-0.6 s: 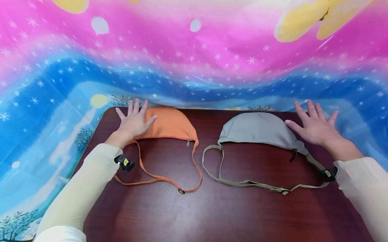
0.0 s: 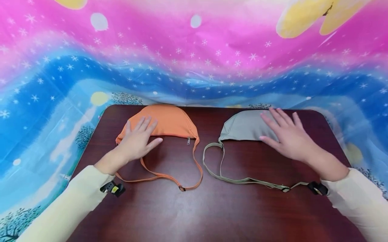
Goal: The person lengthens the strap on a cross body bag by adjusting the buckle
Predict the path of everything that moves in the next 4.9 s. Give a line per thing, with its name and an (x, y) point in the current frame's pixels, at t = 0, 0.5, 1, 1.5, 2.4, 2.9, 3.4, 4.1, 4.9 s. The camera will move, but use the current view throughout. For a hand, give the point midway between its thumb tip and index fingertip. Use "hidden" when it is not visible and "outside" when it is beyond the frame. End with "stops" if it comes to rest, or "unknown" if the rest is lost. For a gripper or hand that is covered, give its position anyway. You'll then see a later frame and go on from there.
left hand: (161, 130) (175, 157) (177, 176) (179, 179) (177, 169) (176, 161) (178, 162) (174, 156) (176, 153)
right hand: (263, 126) (227, 150) (206, 168) (196, 184) (194, 175) (185, 163) (186, 160) (186, 153) (185, 152)

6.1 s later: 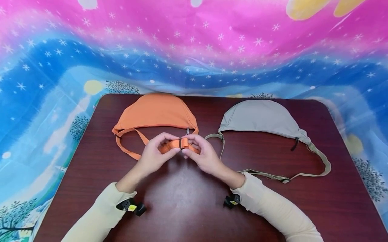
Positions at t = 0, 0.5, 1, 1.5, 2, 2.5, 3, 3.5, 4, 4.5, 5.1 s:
left hand: (180, 145) (176, 148) (180, 147) (173, 150) (175, 151) (175, 148) (178, 147) (175, 149) (166, 148) (169, 148) (171, 146)
right hand: (184, 146) (184, 144) (183, 146) (185, 145) (186, 143) (184, 144) (181, 148) (181, 147) (181, 145) (182, 144) (175, 145)

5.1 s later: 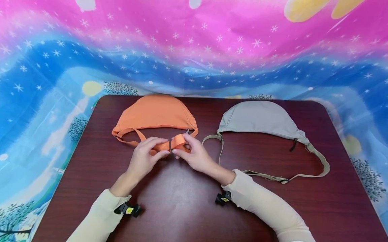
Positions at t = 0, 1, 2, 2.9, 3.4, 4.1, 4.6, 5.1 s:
left hand: (170, 148) (164, 147) (163, 145) (163, 144) (163, 144) (163, 147) stops
right hand: (174, 146) (174, 146) (169, 144) (167, 144) (165, 147) (168, 140) (163, 146) (166, 147)

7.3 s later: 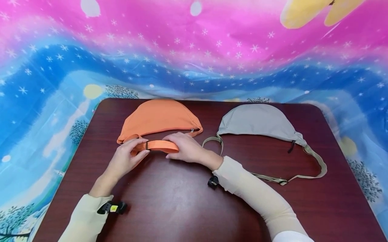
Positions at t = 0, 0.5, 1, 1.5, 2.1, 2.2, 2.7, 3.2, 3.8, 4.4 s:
left hand: (149, 148) (149, 148) (148, 147) (147, 147) (143, 146) (142, 147) (140, 145) (140, 146) (134, 148) (138, 148)
right hand: (165, 149) (166, 150) (173, 145) (179, 145) (189, 136) (191, 135) (204, 124) (218, 115) (225, 112) (199, 129)

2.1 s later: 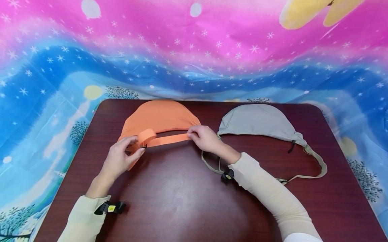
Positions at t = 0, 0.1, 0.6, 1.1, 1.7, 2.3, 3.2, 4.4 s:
left hand: (143, 147) (142, 147) (140, 146) (140, 146) (134, 148) (138, 148) (142, 149) (145, 149)
right hand: (189, 136) (191, 136) (204, 124) (218, 115) (225, 112) (199, 130) (170, 153) (153, 148)

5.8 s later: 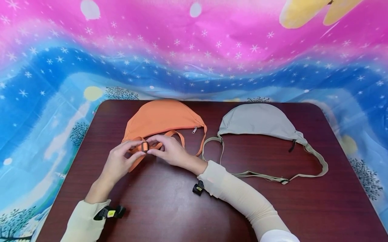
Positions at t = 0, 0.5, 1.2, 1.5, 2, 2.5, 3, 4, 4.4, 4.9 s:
left hand: (144, 149) (143, 151) (140, 149) (140, 148) (136, 144) (136, 146) (138, 146) stops
right hand: (148, 147) (148, 147) (145, 146) (145, 146) (143, 141) (142, 142) (142, 142) (144, 145) stops

